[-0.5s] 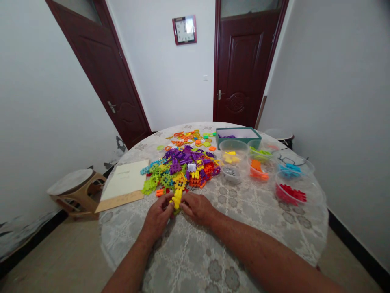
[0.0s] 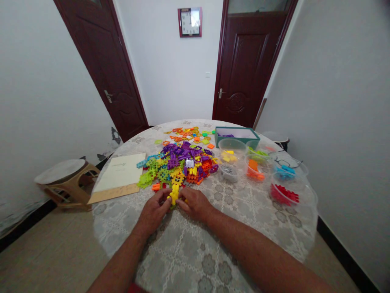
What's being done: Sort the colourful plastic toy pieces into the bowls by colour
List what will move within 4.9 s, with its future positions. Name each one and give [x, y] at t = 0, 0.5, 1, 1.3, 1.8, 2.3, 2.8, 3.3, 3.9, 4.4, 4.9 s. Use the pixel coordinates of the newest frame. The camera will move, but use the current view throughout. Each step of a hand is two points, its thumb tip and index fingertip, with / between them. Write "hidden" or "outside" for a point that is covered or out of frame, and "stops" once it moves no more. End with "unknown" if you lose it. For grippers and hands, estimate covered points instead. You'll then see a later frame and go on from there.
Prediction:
yellow waffle block: [174, 195] [177, 198] [176, 195] [177, 194] [210, 165] [234, 145] hidden hidden hidden hidden hidden
yellow waffle block: [193, 171] [193, 171] [193, 171] [193, 171] [193, 171] [193, 171] [191, 170] [186, 173] [191, 182] [194, 189] [190, 192]
left hand: [172, 198]/[173, 192] [172, 199]/[174, 192] [170, 194]/[173, 189] [173, 194]/[173, 190] [167, 168]/[168, 167] [172, 176]/[173, 175] [174, 178]/[176, 177] [171, 177]/[171, 176] [180, 182]/[183, 176] [187, 190]/[190, 179] [182, 185]/[186, 181]
right hand: [178, 203]/[179, 201] [180, 206]/[178, 197] [181, 199]/[176, 191] [180, 202]/[176, 190] [211, 170]/[211, 165] [238, 147]/[236, 143] [194, 172]/[188, 163] [191, 178]/[189, 170] [195, 183]/[192, 179] [196, 191]/[191, 178] [195, 192]/[190, 178]

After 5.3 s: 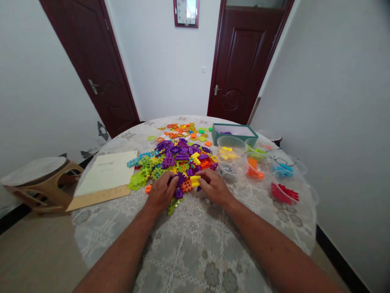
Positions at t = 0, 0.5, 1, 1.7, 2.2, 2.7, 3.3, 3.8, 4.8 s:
yellow waffle block: [195, 181] [227, 145] hidden hidden hidden hidden hidden hidden hidden
purple waffle block: [181, 178] [178, 172] [172, 170] [173, 174] [177, 171] [178, 175] [182, 176] [185, 178] [226, 125]
left hand: [178, 178]/[178, 181] [175, 177]/[176, 173] [167, 174]/[171, 166] [169, 175]/[171, 165] [174, 177]/[173, 165] [174, 175]/[176, 167] [179, 179]/[177, 165] [182, 180]/[181, 168] [173, 179]/[176, 176]
right hand: [202, 181]/[197, 177] [232, 146]/[229, 143] [200, 164]/[198, 162] [202, 168]/[199, 165] [191, 174]/[191, 172] [193, 175]/[188, 173] [191, 177]/[189, 167] [188, 179]/[188, 176] [228, 129]/[230, 125]

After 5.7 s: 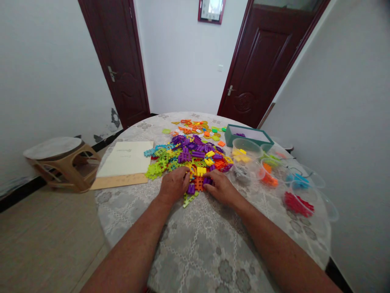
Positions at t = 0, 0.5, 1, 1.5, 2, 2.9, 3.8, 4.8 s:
purple waffle block: [208, 181] [216, 184] [217, 182] [228, 168] [240, 131] hidden hidden hidden
left hand: [188, 174]/[189, 173] [192, 177]/[194, 173] [192, 177]/[193, 174] [192, 177]/[193, 174] [189, 176]/[192, 174] [182, 171]/[180, 160] [208, 210]/[207, 192] [205, 183]/[207, 176]
right hand: [205, 185]/[202, 177] [220, 182]/[218, 180] [213, 183]/[217, 182] [227, 172]/[225, 167] unknown

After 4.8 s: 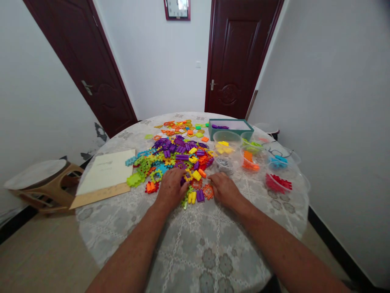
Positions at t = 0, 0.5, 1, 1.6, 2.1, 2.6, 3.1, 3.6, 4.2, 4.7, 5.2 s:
orange waffle block: [202, 173] [202, 173] [202, 173] [202, 172] [211, 173] [202, 178] [246, 150] hidden hidden hidden hidden
orange lattice piece: hidden hidden hidden [182, 175] [184, 176] [192, 180] [193, 180] [196, 180] [244, 152] [243, 158] hidden
left hand: [187, 182]/[187, 174] [176, 178]/[177, 171] [180, 177]/[180, 171] [182, 176]/[180, 168] [184, 178]/[183, 170] [191, 182]/[190, 172] [190, 182]/[189, 171] [194, 184]/[193, 170] [166, 168]/[165, 164] [165, 170]/[166, 165] [171, 173]/[172, 169]
right hand: [213, 184]/[207, 181] [209, 193]/[211, 189] [214, 182]/[213, 181] [207, 182]/[200, 174] [210, 178]/[209, 171] [205, 180]/[203, 176] [249, 153]/[244, 146] [215, 173]/[211, 168] [246, 156]/[242, 148] [246, 160]/[241, 152] [202, 202]/[200, 193]

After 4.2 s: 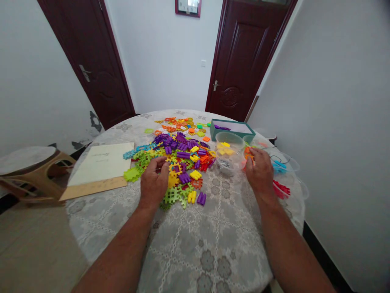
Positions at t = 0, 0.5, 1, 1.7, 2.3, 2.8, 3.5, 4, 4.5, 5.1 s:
purple waffle block: [202, 199] [202, 199] [202, 197] [212, 182] [212, 180] [209, 182] [210, 180] [210, 183] [258, 138] [245, 125]
yellow waffle block: [192, 197] [192, 197] [192, 197] [193, 197] [190, 190] [194, 191] [193, 193] [195, 201] [193, 203] [193, 186]
left hand: [169, 163]/[168, 160] [167, 165]/[168, 161] [173, 169]/[175, 165] [192, 202]/[198, 196] [187, 179]/[190, 174] [186, 177]/[187, 171] [189, 183]/[193, 185] [194, 184]/[199, 184] [193, 216]/[204, 200] [192, 192]/[201, 182]
right hand: [250, 158]/[247, 150] [249, 163]/[245, 154] [203, 202]/[201, 191] [213, 190]/[207, 183] [211, 189]/[207, 180] [208, 192]/[203, 180] [204, 184]/[204, 181] [207, 182]/[205, 181] [255, 140]/[255, 141] [240, 140]/[245, 142]

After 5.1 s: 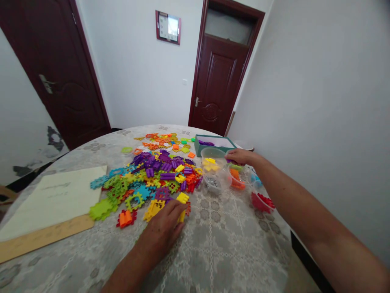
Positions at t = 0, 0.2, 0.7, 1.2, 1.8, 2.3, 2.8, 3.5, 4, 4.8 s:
yellow waffle block: [182, 216] [179, 209] [177, 208] hidden hidden hidden hidden hidden hidden hidden
yellow waffle block: [182, 198] [182, 198] [184, 199] [184, 197] [184, 198] [190, 187] [213, 158] hidden hidden hidden
purple waffle block: [171, 207] [171, 207] [171, 207] [171, 207] [171, 207] [171, 207] [171, 207] [176, 205] [178, 205] [180, 201]
left hand: [180, 224]/[190, 209] [177, 218]/[184, 199] [179, 215]/[176, 187] [179, 212]/[179, 189] [157, 202]/[158, 193] [161, 203]/[162, 194] [161, 203]/[162, 193] [165, 208]/[167, 199] [170, 205]/[171, 198] [172, 204]/[174, 202]
right hand: [225, 156]/[229, 159] [219, 143]/[221, 142] [185, 188]/[184, 186] [186, 201]/[181, 197] [182, 205]/[184, 199] [190, 192]/[190, 191] [214, 159]/[214, 158] [178, 209]/[173, 198] [179, 211]/[175, 197] [181, 203]/[179, 195]

